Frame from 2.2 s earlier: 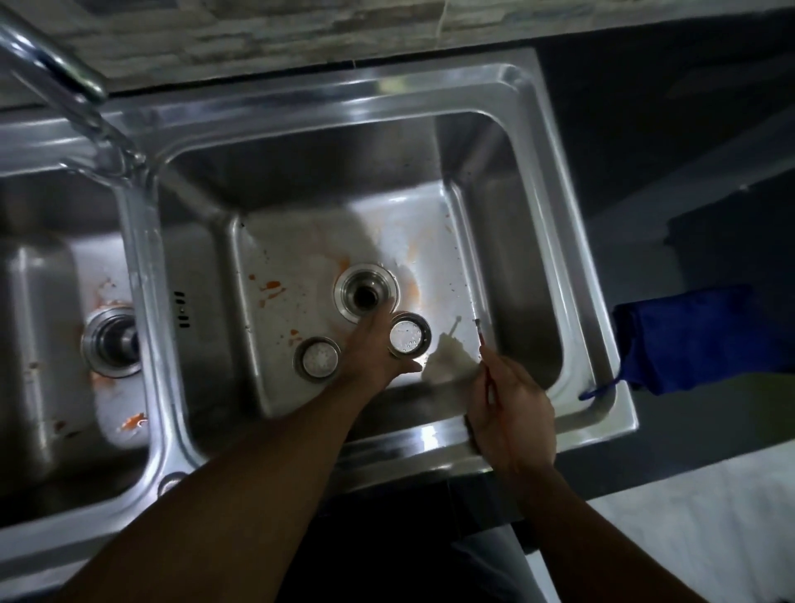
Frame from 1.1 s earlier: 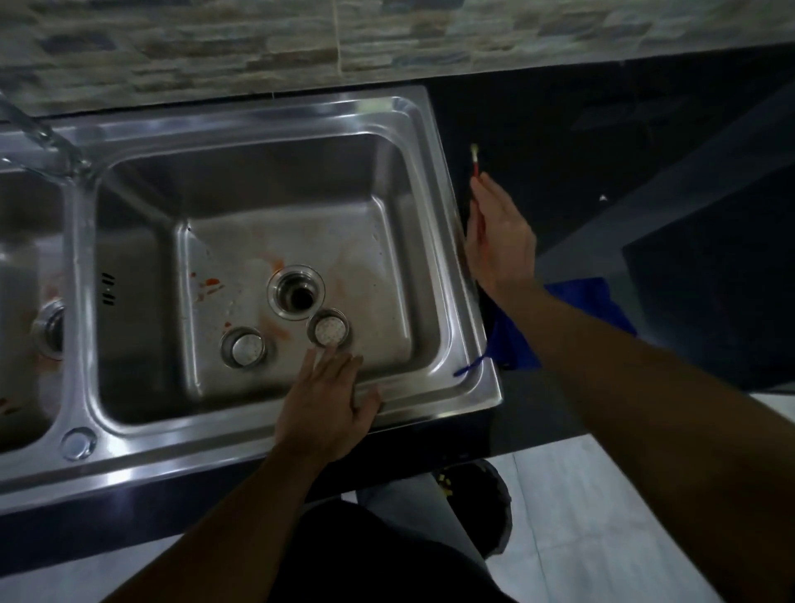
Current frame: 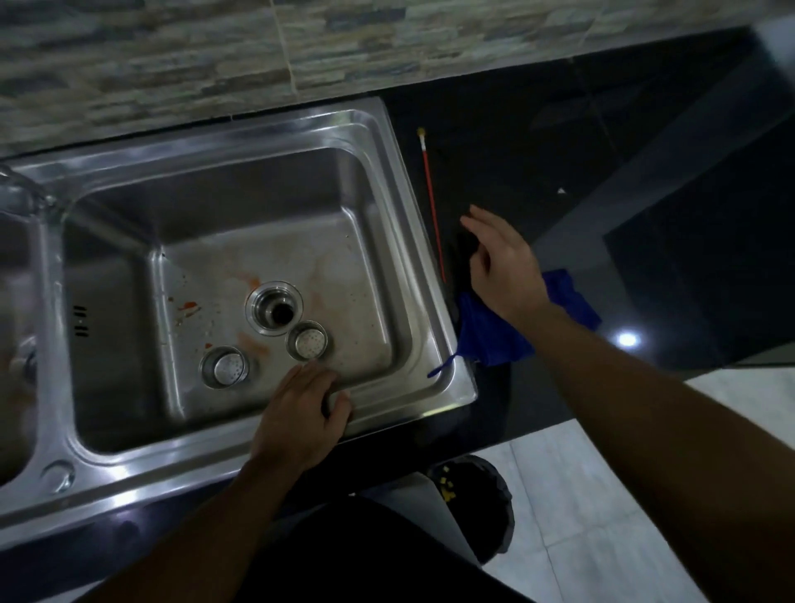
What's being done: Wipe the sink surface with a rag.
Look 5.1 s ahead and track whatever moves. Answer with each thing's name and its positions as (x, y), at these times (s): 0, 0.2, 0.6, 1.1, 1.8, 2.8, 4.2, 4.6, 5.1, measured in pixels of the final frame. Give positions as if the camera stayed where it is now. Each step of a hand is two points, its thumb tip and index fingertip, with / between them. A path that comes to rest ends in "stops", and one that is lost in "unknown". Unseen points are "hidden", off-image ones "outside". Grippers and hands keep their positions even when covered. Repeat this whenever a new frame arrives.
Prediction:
blue rag: (507, 331) (507, 331) (521, 321) (513, 315) (324, 360) outside outside outside (4, 325)
left hand: (343, 392)/(339, 380) (387, 369)/(391, 339) (503, 376)/(496, 301) (481, 336)/(483, 320) (206, 381)/(216, 362) outside outside outside outside
right hand: (482, 254)/(469, 220) (503, 309)/(495, 280) (504, 366)/(526, 293) (487, 339)/(501, 286) (353, 375)/(336, 318) (55, 426)/(9, 366) (36, 280)/(13, 245) (30, 292)/(8, 257) (43, 340)/(3, 294)

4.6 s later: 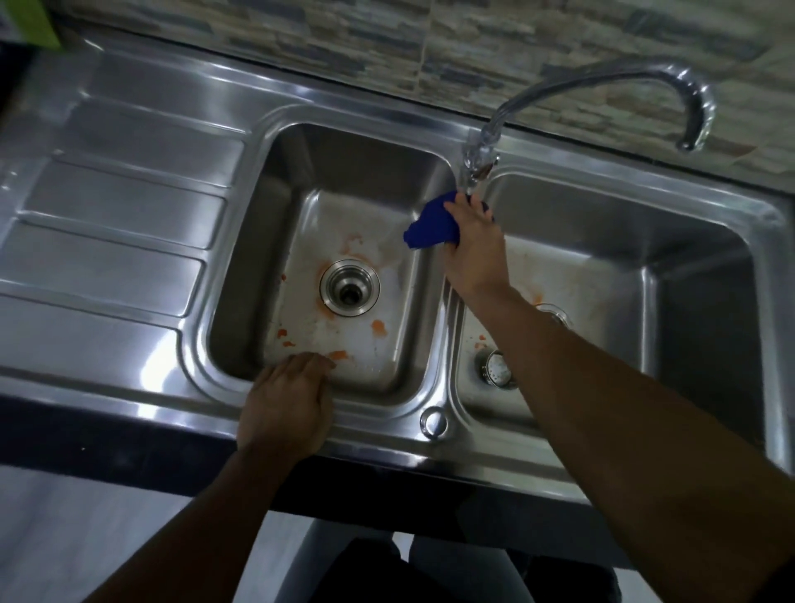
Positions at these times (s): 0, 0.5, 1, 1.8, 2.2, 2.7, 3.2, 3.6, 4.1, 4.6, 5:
blue rag: (437, 223) (435, 266) (421, 146) (382, 140) (236, 148) (204, 241) (256, 405) (452, 424) (350, 348) (389, 211) (366, 211)
left hand: (325, 381)/(329, 367) (246, 271)/(228, 230) (243, 263)/(223, 217) (229, 255)/(221, 219) (137, 303)/(114, 265) (131, 297)/(117, 263) (167, 377)/(149, 323) (220, 397)/(200, 337) (241, 324)/(230, 288) (245, 230)/(236, 191) (243, 231)/(235, 191)
right hand: (451, 243)/(448, 204) (436, 287)/(431, 234) (424, 165)/(433, 119) (394, 163)/(386, 116) (253, 167)/(231, 125) (229, 262)/(205, 211) (272, 424)/(233, 387) (472, 471)/(433, 433) (374, 357)/(350, 325) (387, 228)/(399, 218) (348, 242)/(362, 212)

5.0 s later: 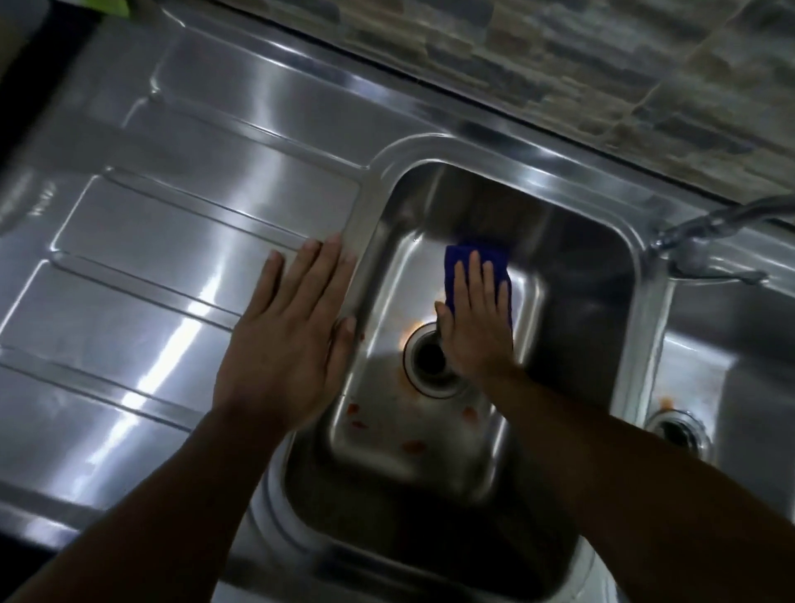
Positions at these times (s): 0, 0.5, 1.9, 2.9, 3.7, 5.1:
blue rag: (476, 267) (513, 286) (394, 392) (459, 399) (506, 329) (665, 347)
left hand: (348, 317)/(342, 254) (341, 318)/(343, 254) (342, 320)/(344, 255) (345, 319)/(345, 255) (344, 314)/(345, 254) (546, 592)/(521, 548)
right hand: (446, 303)/(468, 267) (486, 306)/(510, 277) (366, 450)/(377, 394) (410, 463)/(435, 401) (456, 363)/(492, 331) (634, 395)/(666, 344)

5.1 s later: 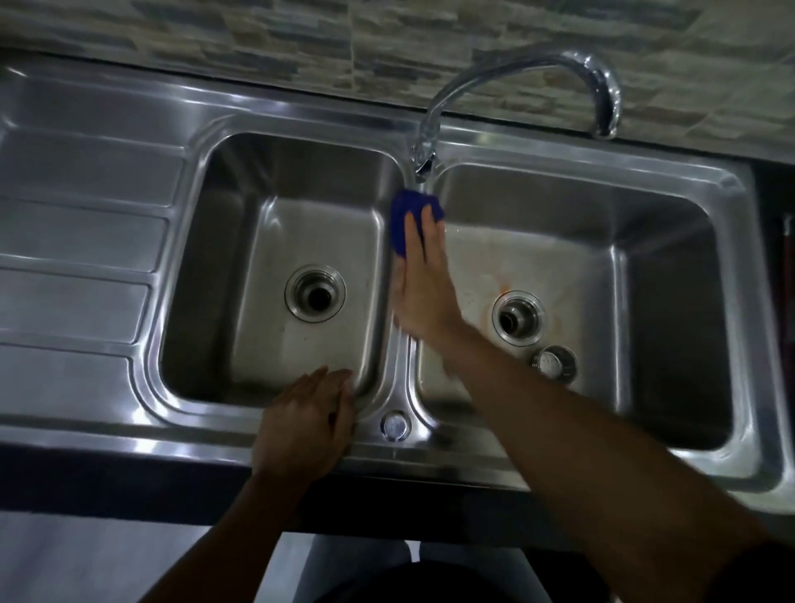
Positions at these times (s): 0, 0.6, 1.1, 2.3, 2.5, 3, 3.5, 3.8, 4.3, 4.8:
blue rag: (414, 220) (421, 193) (473, 169) (721, 231) (729, 313) (733, 328) (647, 411) (444, 410) (444, 389) (473, 238)
left hand: (350, 394)/(348, 383) (367, 308)/(360, 284) (440, 262)/(427, 226) (528, 389)/(518, 349) (546, 409)/(517, 368) (525, 421)/(510, 384) (442, 427)/(439, 385) (359, 440)/(341, 403) (364, 434)/(350, 383) (408, 301)/(401, 261)
right hand: (404, 259)/(418, 219) (427, 237)/(424, 197) (518, 205)/(489, 169) (717, 276)/(728, 234) (706, 364)/(721, 311) (707, 369)/(724, 319) (650, 450)/(655, 393) (435, 436)/(431, 383) (399, 409)/(424, 355) (476, 249)/(491, 219)

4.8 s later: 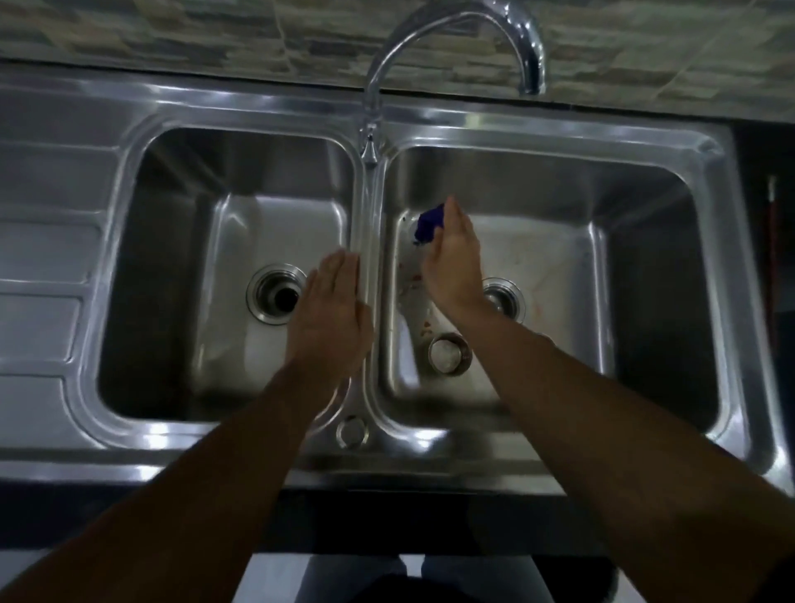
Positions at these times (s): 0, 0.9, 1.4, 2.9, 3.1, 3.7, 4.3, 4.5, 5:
blue rag: (431, 225) (546, 234) (412, 224) (583, 262) (585, 293) (579, 251) (553, 326) (575, 274) (555, 355)
metal sink strainer basket: (531, 354) (531, 354) (531, 354) (531, 354) (531, 354) (529, 371) (494, 377) (507, 375) (510, 371)
left hand: (360, 297)/(351, 254) (383, 241)/(368, 197) (385, 240)/(370, 197) (410, 245)/(404, 205) (427, 260)/(428, 226) (524, 391)/(544, 345) (506, 404)/(495, 338) (513, 404)/(506, 331) (523, 400)/(500, 331)
right hand: (434, 237)/(449, 203) (526, 261)/(546, 233) (389, 258)/(401, 221) (560, 293)/(579, 258) (554, 326)/(572, 295) (558, 276)/(577, 243) (556, 357)/(551, 315) (563, 306)/(573, 265) (591, 400)/(551, 363)

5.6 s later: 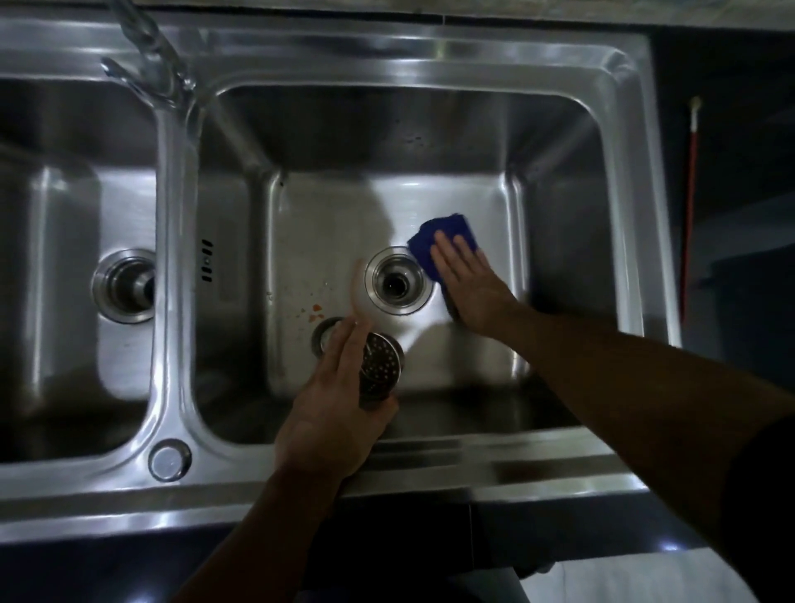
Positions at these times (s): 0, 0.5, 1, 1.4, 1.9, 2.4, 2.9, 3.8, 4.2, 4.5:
blue rag: (442, 246) (476, 297) (451, 342) (478, 297) (503, 343) (503, 349) (503, 351) (502, 356) (432, 335) (345, 321)
metal sink strainer basket: (379, 364) (370, 367) (415, 328) (449, 280) (466, 238) (468, 218) stops
metal sink strainer basket: (328, 336) (328, 336) (328, 336) (328, 336) (328, 336) hidden hidden (333, 332) (342, 328) (309, 325)
left hand: (395, 398)/(359, 315) (387, 398)/(359, 328) (438, 352)/(423, 295) (463, 288)/(457, 266) (482, 249)/(470, 222) (481, 245)/(463, 185) (494, 243)/(448, 180) (353, 358)/(333, 305) (346, 325)/(347, 308) (313, 298)/(332, 298)
right hand: (454, 287)/(440, 245) (459, 346)/(467, 290) (457, 353)/(448, 297) (484, 329)/(500, 240) (527, 370)/(512, 314) (516, 383)/(508, 329) (511, 382)/(509, 330) (523, 378)/(515, 332) (450, 349)/(437, 284) (362, 355)/(352, 262)

